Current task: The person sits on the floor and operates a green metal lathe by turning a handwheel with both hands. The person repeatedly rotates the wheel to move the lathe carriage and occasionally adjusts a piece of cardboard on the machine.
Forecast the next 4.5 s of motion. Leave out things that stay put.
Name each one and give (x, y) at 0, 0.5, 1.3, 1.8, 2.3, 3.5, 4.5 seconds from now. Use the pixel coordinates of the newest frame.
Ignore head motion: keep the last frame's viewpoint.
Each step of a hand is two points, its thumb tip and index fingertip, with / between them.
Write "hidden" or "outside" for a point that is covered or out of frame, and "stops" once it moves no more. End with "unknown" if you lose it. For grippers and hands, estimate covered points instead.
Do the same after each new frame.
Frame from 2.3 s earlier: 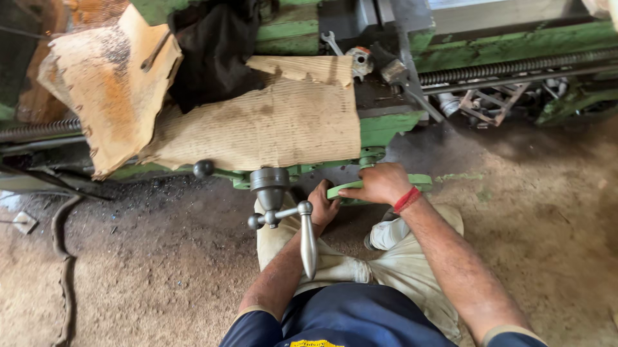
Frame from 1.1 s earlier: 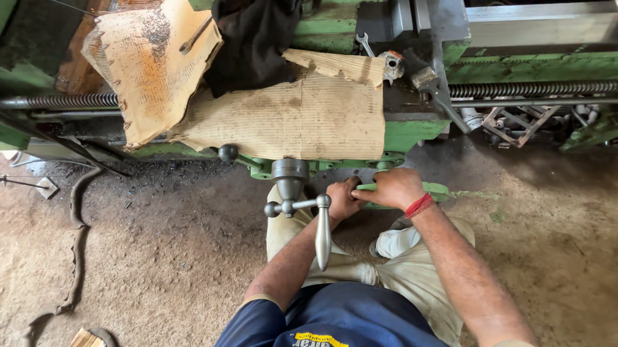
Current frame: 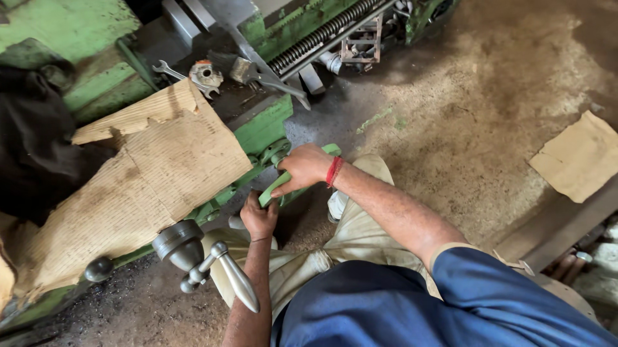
right hand: (276, 197)/(296, 174) (276, 202)/(297, 179) (272, 206)/(293, 182) (270, 206)/(293, 181) (270, 204)/(291, 180) stops

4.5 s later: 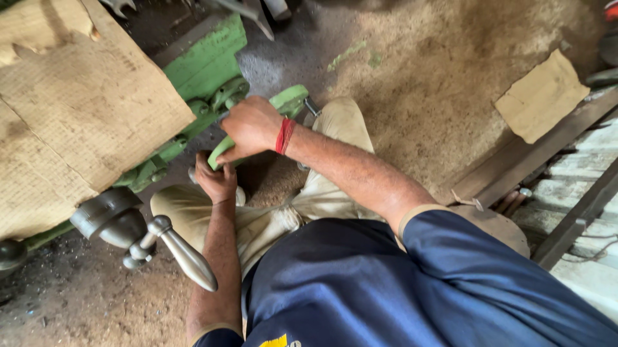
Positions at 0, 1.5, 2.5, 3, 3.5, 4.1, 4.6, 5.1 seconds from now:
right hand: (223, 161)/(242, 132) (220, 162)/(242, 137) (222, 165)/(240, 140) (222, 166)/(237, 141) (220, 165)/(237, 141) (216, 167)/(231, 141) (216, 164)/(232, 141) (220, 165)/(232, 147)

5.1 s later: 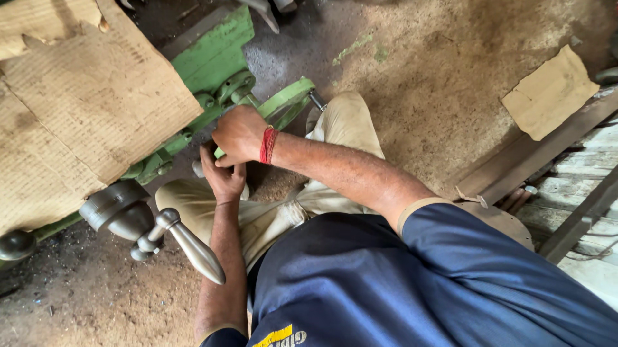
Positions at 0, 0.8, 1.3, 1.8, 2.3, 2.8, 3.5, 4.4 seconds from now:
green lathe handwheel: (265, 118) (267, 114) (263, 120) (261, 122) (251, 123) (236, 138) (244, 136) (245, 136)
left hand: (239, 153)/(218, 141) (237, 140)/(210, 136) (241, 147)/(212, 147) (238, 143)/(219, 142) (229, 146)/(197, 141) (227, 162)/(210, 158) (239, 162)/(217, 153) (235, 164)/(219, 156)
right hand: (224, 160)/(236, 142) (208, 163)/(218, 128) (234, 148)/(252, 115) (233, 151)/(258, 120) (228, 151)/(250, 122) (221, 163)/(235, 130) (230, 164)/(244, 130) (227, 168)/(244, 135)

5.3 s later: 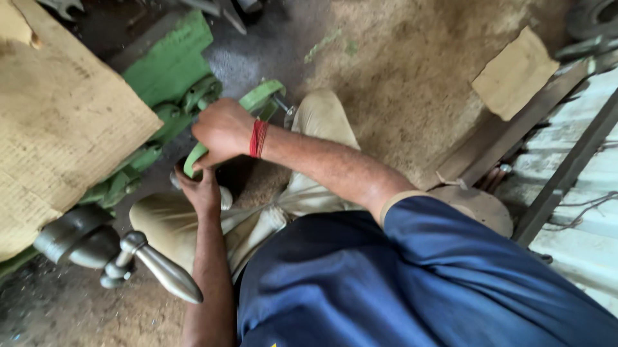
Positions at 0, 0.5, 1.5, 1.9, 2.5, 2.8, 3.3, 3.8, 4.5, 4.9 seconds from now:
green lathe handwheel: (235, 128) (243, 125) (226, 132) (228, 130) (230, 129) (219, 135) (217, 137) (222, 140) (226, 134) (226, 132)
left hand: (208, 160)/(182, 156) (217, 158)/(191, 156) (213, 161)/(196, 158) (210, 160)/(203, 165) (213, 154)/(206, 163) (213, 158)/(198, 159) (214, 161)/(194, 162) (206, 158)/(191, 158) stops
right hand: (199, 167)/(214, 137) (208, 164)/(224, 136) (189, 177)/(207, 145) (193, 176)/(210, 143) (196, 178)/(209, 144) (205, 163)/(209, 137) (204, 166)/(214, 141) (201, 172)/(215, 141) (202, 168)/(221, 135) (197, 167)/(216, 134)

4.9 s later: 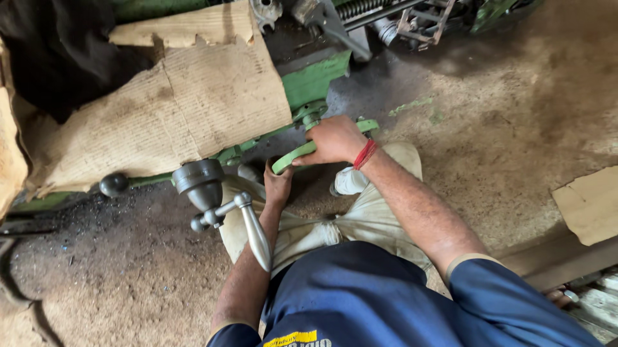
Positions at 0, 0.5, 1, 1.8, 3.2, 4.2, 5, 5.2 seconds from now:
right hand: (297, 166)/(320, 145) (296, 169)/(318, 150) (293, 169)/(315, 149) (295, 168)/(317, 148) (294, 174)/(315, 153) (291, 175)/(306, 155) (299, 174)/(321, 154) (298, 173)/(319, 155)

